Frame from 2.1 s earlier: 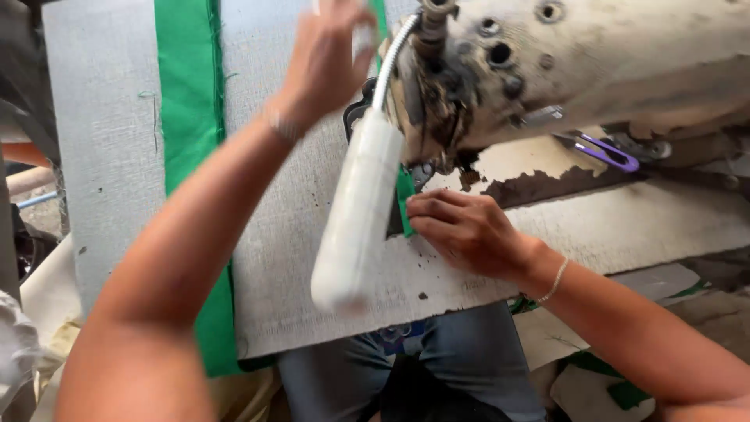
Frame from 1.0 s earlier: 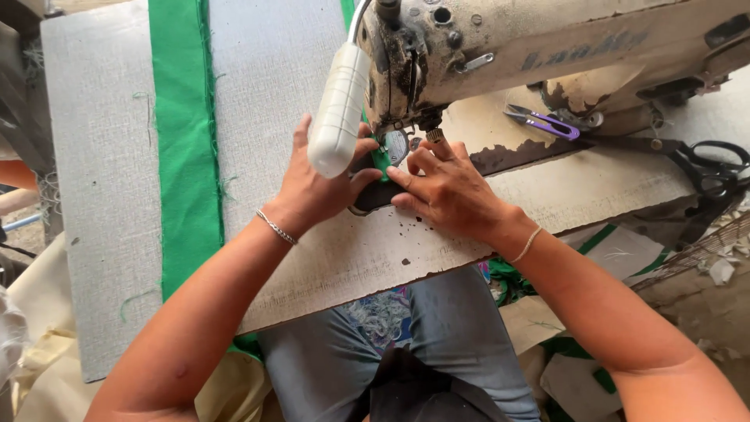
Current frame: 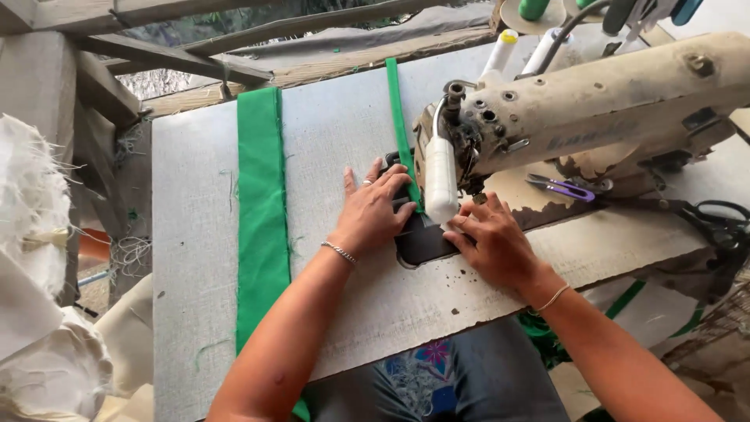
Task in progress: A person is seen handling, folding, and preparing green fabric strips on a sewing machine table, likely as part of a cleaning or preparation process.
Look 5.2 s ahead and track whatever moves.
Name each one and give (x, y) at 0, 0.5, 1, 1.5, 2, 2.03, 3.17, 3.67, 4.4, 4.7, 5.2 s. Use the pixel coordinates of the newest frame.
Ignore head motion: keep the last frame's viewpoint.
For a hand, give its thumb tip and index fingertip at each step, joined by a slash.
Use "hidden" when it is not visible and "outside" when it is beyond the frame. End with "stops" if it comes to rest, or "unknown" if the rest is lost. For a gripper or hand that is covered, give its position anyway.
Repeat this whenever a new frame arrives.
narrow sewn green fabric strap: (400, 127) (415, 148) stops
long green fabric strip: (262, 223) (262, 223) (264, 240) (260, 261) (357, 236) (368, 245) (433, 336) (459, 342) (506, 353) (508, 420) (468, 387)
left hand: (415, 211)/(410, 186) (395, 197)/(394, 172) (290, 316)/(269, 320) (252, 301)/(247, 311) (396, 313)/(398, 320) (416, 350)/(425, 357) (443, 373)/(440, 375) unknown
right hand: (446, 237)/(449, 227) (447, 236)/(447, 226) (450, 233)/(454, 230) (449, 238)/(449, 231) (476, 253)/(465, 253) (485, 276)/(465, 284) unknown

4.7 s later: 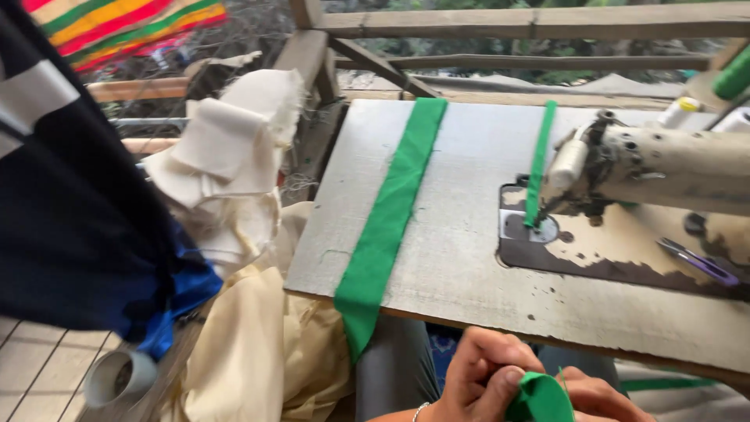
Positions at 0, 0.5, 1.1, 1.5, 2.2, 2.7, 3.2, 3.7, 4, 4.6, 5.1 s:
long green fabric strip: (541, 401) (521, 358) (499, 312) (512, 310) (503, 305) (503, 308) (504, 302) (497, 335) (507, 348) (530, 352) (530, 345)
left hand: (511, 368)/(518, 363) (475, 355)/(480, 316) (486, 294)/(490, 301) (503, 310)/(499, 319) (495, 302)/(493, 305) (494, 311)/(491, 316) (507, 307)/(500, 299) (479, 315)/(498, 317) (510, 349)/(507, 315) (522, 318)/(535, 317) (548, 340)/(536, 346)

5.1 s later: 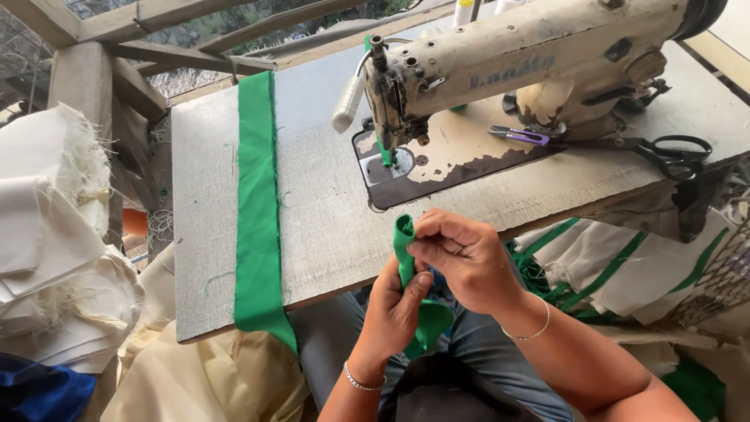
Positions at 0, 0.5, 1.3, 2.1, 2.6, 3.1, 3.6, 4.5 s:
long green fabric strip: (412, 287) (418, 282) (447, 295) (421, 271) (430, 254) (429, 252) (428, 242) (429, 253)
left hand: (426, 274)/(421, 283) (431, 280)/(435, 303) (408, 251)/(406, 251) (405, 204)/(409, 195) (408, 190)/(404, 179) (402, 209)/(403, 196) (401, 190)/(402, 175) (395, 187)/(394, 162)
right hand: (413, 249)/(415, 247) (419, 229)/(417, 229) (424, 259)/(426, 257) (415, 226)/(416, 219) (408, 207)/(411, 197) (407, 208)/(411, 197) (401, 185)/(402, 176) (440, 290)/(458, 284)

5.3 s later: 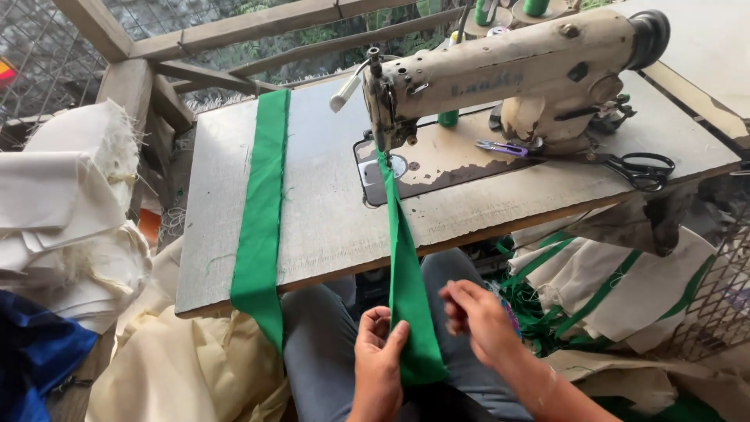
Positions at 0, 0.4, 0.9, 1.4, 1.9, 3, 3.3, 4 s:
long green fabric strip: (410, 305) (417, 306) (433, 317) (430, 323) (412, 322) (405, 295) (412, 288) (409, 274)
left hand: (403, 325)/(392, 319) (416, 349)/(406, 357) (443, 332)/(427, 340) (423, 339)/(424, 349) (411, 336)/(412, 338) (401, 300)/(415, 295) (410, 295)/(417, 285) (403, 212)/(399, 202)
right hand: (450, 290)/(440, 307) (433, 310)/(414, 335) (443, 328)/(436, 339) (443, 331)/(442, 340) (418, 339)/(417, 349) (421, 339)/(412, 335) (427, 340)/(423, 335) (432, 336)/(421, 334)

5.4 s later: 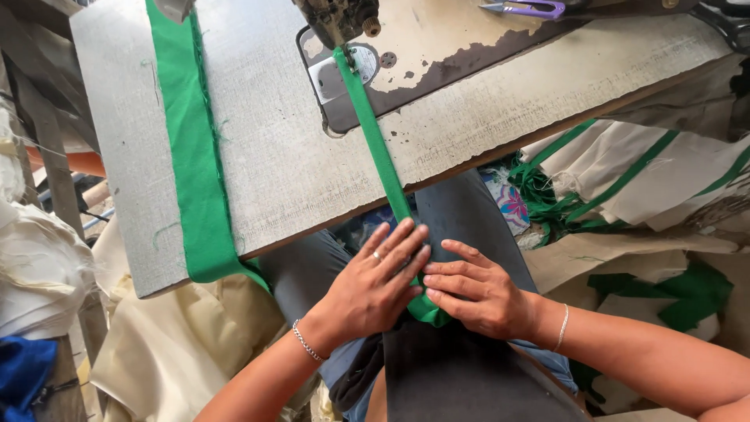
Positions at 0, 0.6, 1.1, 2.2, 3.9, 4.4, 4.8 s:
long green fabric strip: (398, 205) (389, 195) (385, 175) (383, 168) (382, 142) (385, 143) (390, 162)
left hand: (424, 285)/(431, 245) (383, 132)/(375, 92) (417, 271)/(418, 210) (388, 177)/(381, 140) unknown
right hand: (445, 307)/(427, 302) (436, 291)/(429, 287) (435, 301)/(432, 300) (416, 259)/(411, 257) (373, 122)/(369, 137) (390, 115)/(365, 112) (406, 233)/(409, 224)

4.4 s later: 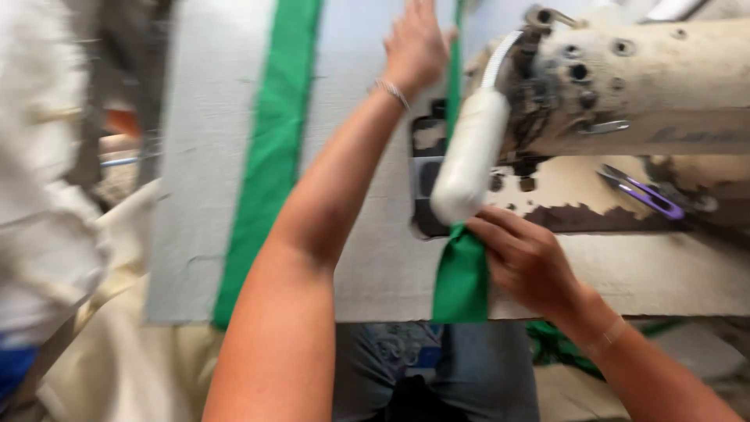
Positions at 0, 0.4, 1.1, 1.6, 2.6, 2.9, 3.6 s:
long green fabric strip: (462, 246) (458, 264) (469, 376) (466, 374) (453, 387) (452, 376) (488, 374)
left hand: (454, 31)/(431, 2) (438, 362)/(410, 329) outside outside outside outside outside
right hand: (492, 236)/(469, 225) (442, 334)/(445, 322) outside outside outside outside outside

